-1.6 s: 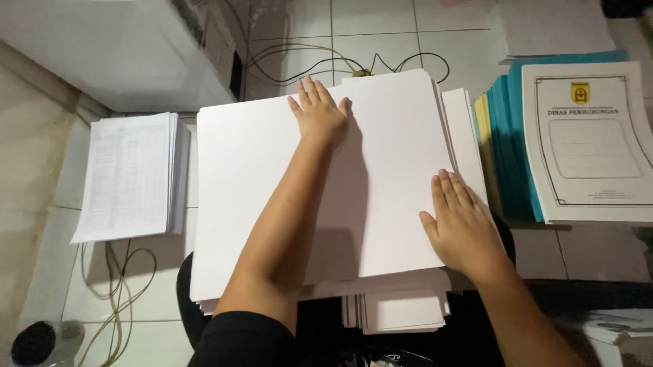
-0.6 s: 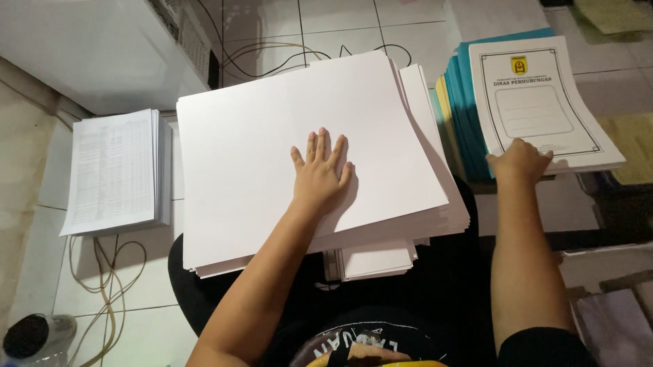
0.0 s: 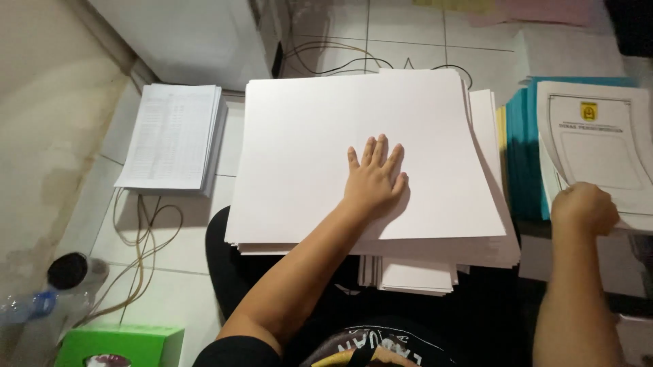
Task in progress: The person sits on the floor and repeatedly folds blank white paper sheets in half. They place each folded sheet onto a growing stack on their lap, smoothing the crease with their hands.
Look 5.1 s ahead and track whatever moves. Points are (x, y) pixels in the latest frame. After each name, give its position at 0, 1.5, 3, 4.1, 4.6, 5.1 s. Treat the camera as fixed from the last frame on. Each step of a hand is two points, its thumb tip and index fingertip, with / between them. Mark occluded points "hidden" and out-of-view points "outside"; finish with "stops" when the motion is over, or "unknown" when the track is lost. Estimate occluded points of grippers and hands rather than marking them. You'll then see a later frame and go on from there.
white printed folder with yellow emblem: (600, 151) (453, 142) (421, 156) (425, 149) (378, 152) (361, 159)
left hand: (404, 174)/(400, 147) (388, 147)/(386, 116) (364, 180)/(360, 142) (363, 168)/(362, 143) (338, 155)/(350, 135) (262, 176)/(257, 179)
right hand: (574, 195)/(575, 198) (509, 205)/(542, 177) (476, 184)/(495, 152) (468, 168)/(453, 149) (364, 205)/(360, 180) (349, 220)/(350, 190)

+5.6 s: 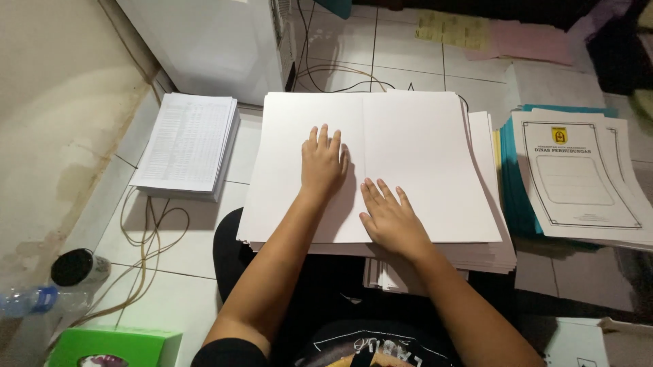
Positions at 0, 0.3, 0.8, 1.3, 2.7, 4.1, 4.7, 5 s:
left hand: (343, 152)/(337, 135) (343, 155)/(341, 136) (339, 155)/(337, 134) (352, 163)/(344, 141) (374, 202)/(368, 177) (363, 210)/(363, 183) (374, 124)/(366, 105) (382, 94)/(370, 74)
right hand: (361, 214)/(362, 188) (360, 184)/(361, 159) (348, 111)/(358, 94) (398, 204)/(413, 179) (406, 213)/(424, 189) (440, 174)/(472, 162) (444, 188)/(472, 173) (447, 189)/(479, 170)

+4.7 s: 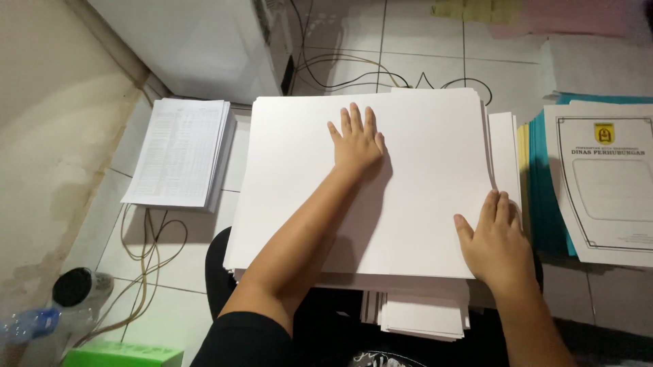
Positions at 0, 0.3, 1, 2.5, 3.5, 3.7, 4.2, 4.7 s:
white printed folder with yellow emblem: (362, 181) (365, 179) (371, 180) (369, 186) (369, 187) (376, 188) (383, 178) (334, 161)
white printed folder with yellow emblem: (610, 181) (610, 181) (610, 181) (610, 181) (610, 181) (610, 181) (622, 181) (619, 169)
left hand: (377, 135)/(368, 112) (387, 97)/(374, 73) (387, 244)/(379, 211) (378, 257)/(376, 221) (426, 251)/(388, 212) (469, 239)/(471, 206) (470, 233)/(472, 202) (474, 230)/(490, 210)
right hand: (457, 215)/(493, 195) (462, 215)/(502, 190) (466, 218)/(503, 196) (382, 213)/(377, 182) (460, 256)/(482, 228) (476, 255)/(483, 227) (577, 240)/(590, 239) (564, 248)/(566, 238)

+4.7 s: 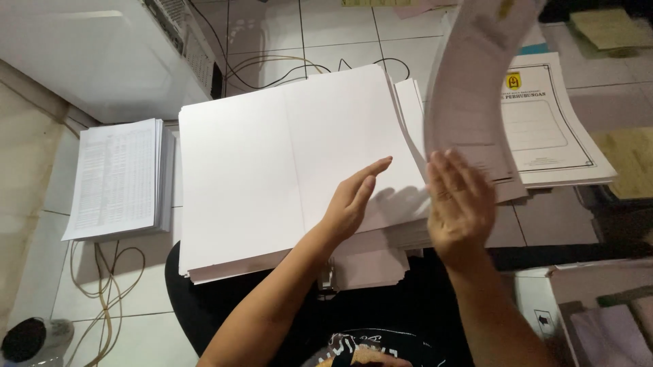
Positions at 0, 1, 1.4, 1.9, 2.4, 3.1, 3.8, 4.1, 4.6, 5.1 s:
white printed folder with yellow emblem: (471, 107) (344, 153) (341, 155) (339, 160) (340, 146) (278, 173) (303, 167) (296, 167) (293, 164) (293, 171)
left hand: (373, 181)/(389, 164) (289, 171)/(286, 156) (300, 183)/(289, 145) (302, 189)/(294, 153) (286, 165)/(296, 152) (133, 172)/(168, 148) (298, 108)/(291, 90) (291, 100)/(288, 93) (290, 105)/(288, 93) (281, 157)/(276, 135)
right hand: (439, 178)/(434, 168) (408, 189)/(414, 164) (402, 192)/(418, 166) (398, 194)/(417, 165) (382, 159)/(366, 155) (287, 217)/(292, 187) (290, 235)/(297, 199) (308, 255)/(301, 213) (303, 250)/(295, 208) (312, 231)/(303, 203)

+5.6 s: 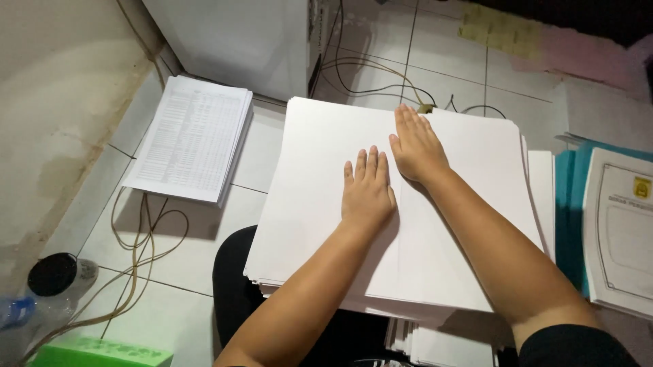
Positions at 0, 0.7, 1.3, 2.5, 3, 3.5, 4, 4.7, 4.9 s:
white printed folder with yellow emblem: (398, 202) (402, 205) (408, 207) (401, 210) (395, 206) (393, 206) (408, 215) (413, 203) (401, 201)
left hand: (384, 183)/(382, 154) (384, 180)/(375, 153) (404, 268)/(402, 233) (394, 228)/(388, 195) (381, 234)/(373, 202) (371, 231)/(366, 199) (407, 254)/(402, 220) (416, 121)/(401, 97) (412, 129)/(404, 101)
right hand: (392, 135)/(397, 113) (461, 219)/(480, 194) (473, 250)/(498, 228) (465, 251)/(491, 229) (385, 173)/(400, 147) (378, 177)/(393, 150) (477, 262)/(508, 237) stops

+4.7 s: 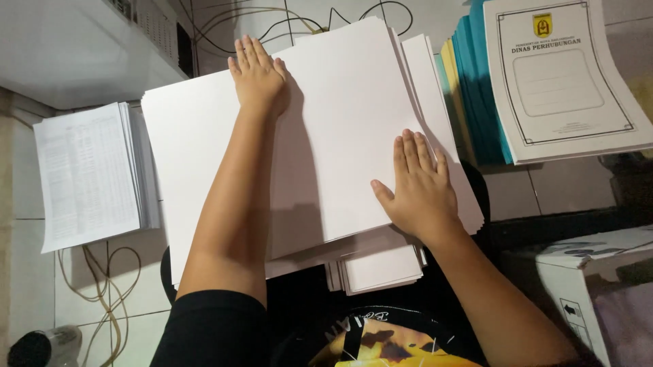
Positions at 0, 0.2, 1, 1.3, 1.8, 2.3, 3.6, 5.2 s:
white printed folder with yellow emblem: (301, 148) (287, 151) (289, 157) (283, 157) (284, 158) (213, 174) stops
white printed folder with yellow emblem: (558, 80) (558, 80) (559, 82) (559, 75) (558, 63) (351, 152) (362, 131) (360, 122)
left hand: (277, 60)/(254, 39) (278, 70)/(256, 42) (292, 173)/(280, 141) (289, 172)/(278, 141) (288, 173)/(276, 143) (268, 173)/(281, 147) (305, 187)/(283, 148) (307, 183)/(286, 146)
right hand: (375, 181)/(399, 137) (374, 181)/(398, 138) (499, 143)/(503, 132) (508, 138)/(520, 130) (554, 100)/(558, 106) (295, 270)/(301, 236) (429, 156)/(426, 135) (405, 157)/(350, 153)

